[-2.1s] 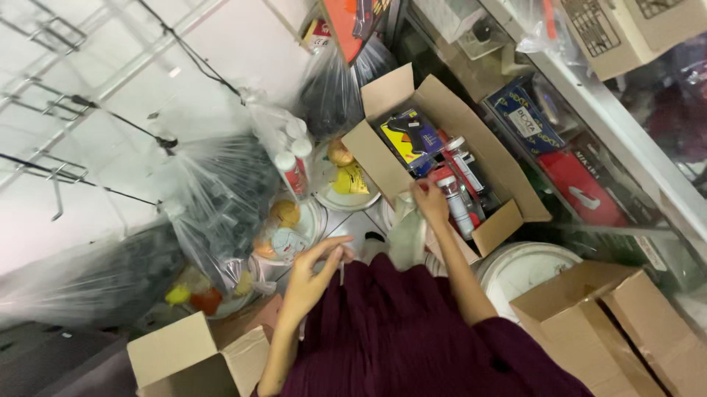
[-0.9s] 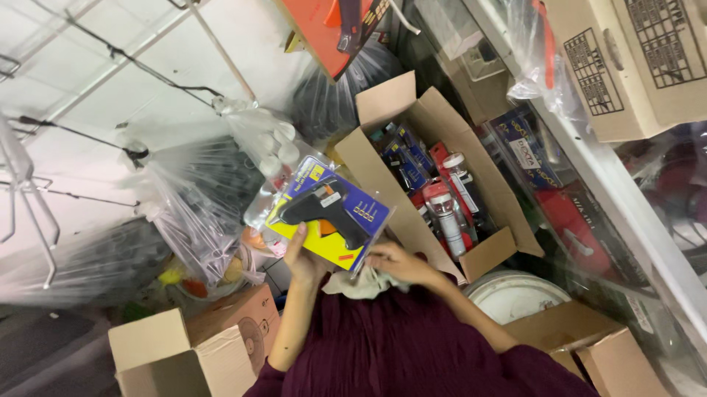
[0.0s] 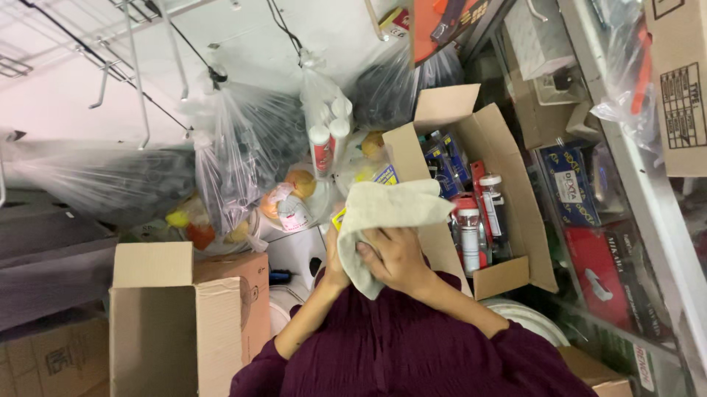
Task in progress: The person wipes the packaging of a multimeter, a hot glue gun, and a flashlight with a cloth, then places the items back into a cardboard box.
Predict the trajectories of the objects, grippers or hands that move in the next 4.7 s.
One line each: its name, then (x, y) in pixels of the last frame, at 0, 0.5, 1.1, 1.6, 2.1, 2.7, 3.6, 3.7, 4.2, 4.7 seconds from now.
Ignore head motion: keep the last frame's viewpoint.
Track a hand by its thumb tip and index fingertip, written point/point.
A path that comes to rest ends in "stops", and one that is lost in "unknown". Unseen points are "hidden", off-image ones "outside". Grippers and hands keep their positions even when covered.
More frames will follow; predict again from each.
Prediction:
pale green cloth: (384, 221) (395, 184) (393, 232) (470, 195) (370, 237) (470, 184) (453, 199) (416, 194) (412, 187) (389, 222)
glue gun in blue and yellow pack: (365, 198) (353, 243) (345, 272) (334, 236) (339, 233) (326, 218) (308, 216) (321, 220) (352, 187) (335, 181)
left hand: (349, 233)/(357, 202) (333, 240)/(351, 210) (358, 260)/(365, 231) (303, 226)/(328, 210) (350, 242)/(339, 205) (306, 223)/(310, 206) (258, 240)/(283, 204) (274, 242)/(297, 208) (307, 219)/(297, 189) (290, 222)/(313, 187)
right hand: (360, 247)/(359, 222) (402, 169)/(399, 144) (382, 206)/(376, 203) (456, 192)/(471, 173) (346, 232)/(359, 208) (459, 177)/(467, 169) (439, 200)/(433, 172) (413, 198)/(407, 175) (398, 188)/(395, 193) (394, 233)/(392, 202)

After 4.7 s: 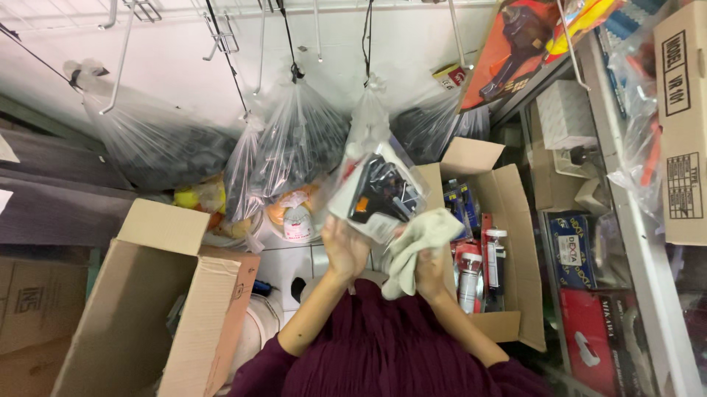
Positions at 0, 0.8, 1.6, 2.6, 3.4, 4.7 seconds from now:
pale green cloth: (420, 245) (505, 189) (459, 196) (419, 213) (362, 233) (196, 209)
glue gun in blue and yellow pack: (379, 194) (353, 217) (365, 255) (378, 261) (332, 263) (112, 248)
left hand: (324, 220)/(350, 195) (312, 217)/(326, 203) (344, 228)/(354, 219) (360, 245)/(360, 247) (295, 226)/(300, 233) (57, 243)/(101, 221)
right hand: (423, 256)/(425, 227) (487, 183)/(474, 164) (437, 211)/(439, 177) (441, 215)/(434, 207) (343, 281)/(346, 260) (185, 236)/(189, 225)

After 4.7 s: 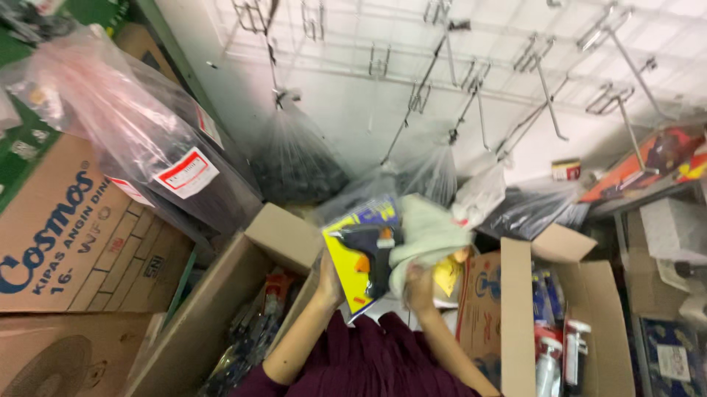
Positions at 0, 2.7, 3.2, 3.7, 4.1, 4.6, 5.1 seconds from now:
pale green cloth: (425, 237) hidden hidden outside (477, 212) (460, 335) (613, 378)
glue gun in blue and yellow pack: (362, 251) outside outside outside outside hidden hidden
left hand: (331, 236)/(357, 228) outside unknown

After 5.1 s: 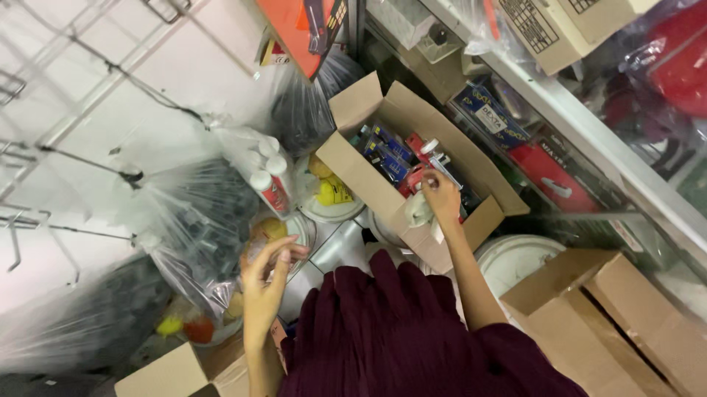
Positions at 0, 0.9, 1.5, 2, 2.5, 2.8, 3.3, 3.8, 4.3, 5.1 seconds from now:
pale green cloth: (420, 212) (421, 190) (395, 261) (362, 190) (300, 169) (281, 174) (281, 150) (282, 177) (290, 175) (321, 185)
glue gun in blue and yellow pack: (388, 152) (393, 149) (309, 227) (290, 214) (342, 215) (327, 228) (328, 222) (329, 230) (325, 231) (355, 232)
left hand: (288, 252)/(294, 240) (338, 198)/(344, 187) (273, 205)/(330, 183) (256, 218)/(285, 187) (311, 210)/(306, 190) (285, 203)/(293, 183) (259, 217)/(287, 196) (251, 275)/(272, 245) (262, 272)/(258, 251) (332, 252)/(319, 237)
right hand: (421, 181)/(423, 173) (415, 164)/(418, 162) (361, 229)/(351, 227) (390, 183)/(371, 162) (319, 168)/(303, 143) (294, 192)/(283, 160) (299, 150)/(290, 118) (287, 181)/(286, 162) (295, 170)/(291, 156) (320, 175)/(318, 161)

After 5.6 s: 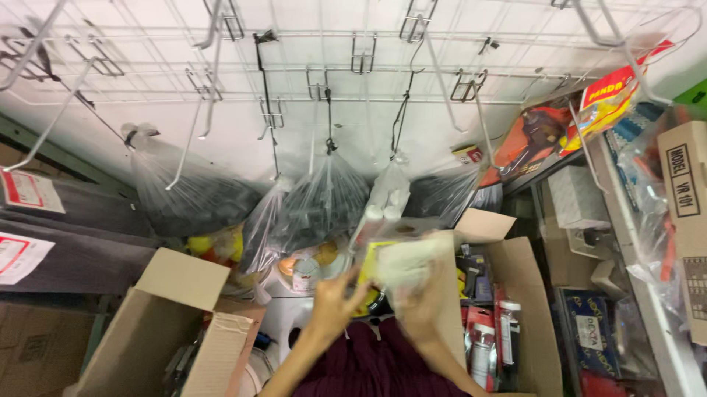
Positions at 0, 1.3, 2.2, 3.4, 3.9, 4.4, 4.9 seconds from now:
pale green cloth: (411, 262) (221, 295) (233, 278) (213, 305) (126, 344) (157, 322) (242, 279)
glue gun in blue and yellow pack: (376, 281) (104, 332) (156, 304) (77, 329) (164, 372) (172, 376) (118, 376)
left hand: (367, 282)/(358, 264) (69, 358)/(82, 342) (112, 327)/(133, 314) (16, 352)/(73, 307) (137, 348)/(156, 316) (142, 370)/(173, 335) (83, 366)/(113, 339)
right hand: (394, 281)/(431, 256) (222, 295)/(230, 276) (246, 295)/(216, 282) (123, 374)/(114, 345) (144, 349)/(127, 331) (171, 323)/(179, 294) (259, 280)/(236, 275)

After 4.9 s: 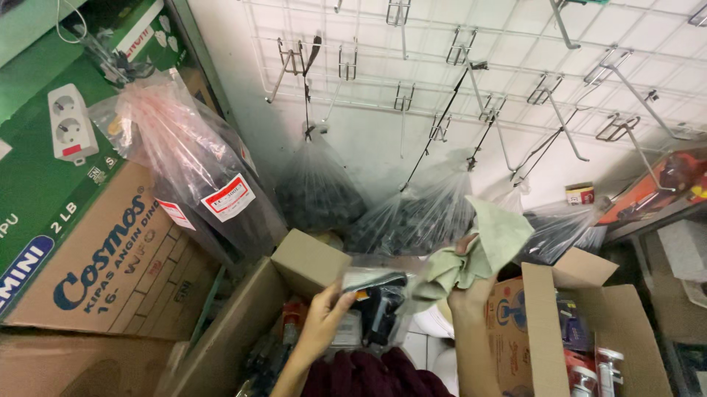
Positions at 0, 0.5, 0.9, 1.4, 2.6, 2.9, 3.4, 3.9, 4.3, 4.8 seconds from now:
pale green cloth: (475, 251) (447, 264) (429, 277) (438, 293) (433, 264) (449, 251) (595, 91) outside outside outside
glue gun in blue and yellow pack: (370, 309) (384, 295) (353, 275) (377, 286) (312, 242) (378, 247) (391, 73) outside outside outside
left hand: (352, 292)/(359, 280) (359, 298)/(361, 287) (318, 281)/(322, 270) (347, 283)/(351, 268) (274, 258)/(300, 230) (347, 250)/(378, 230) (319, 55)/(356, 34) outside outside outside
right hand: (493, 254)/(470, 247) (432, 275)/(431, 263) (410, 302)/(415, 274) (466, 277)/(444, 270) (444, 297)/(444, 263) (437, 261)/(448, 234) (601, 95)/(601, 59) outside outside outside

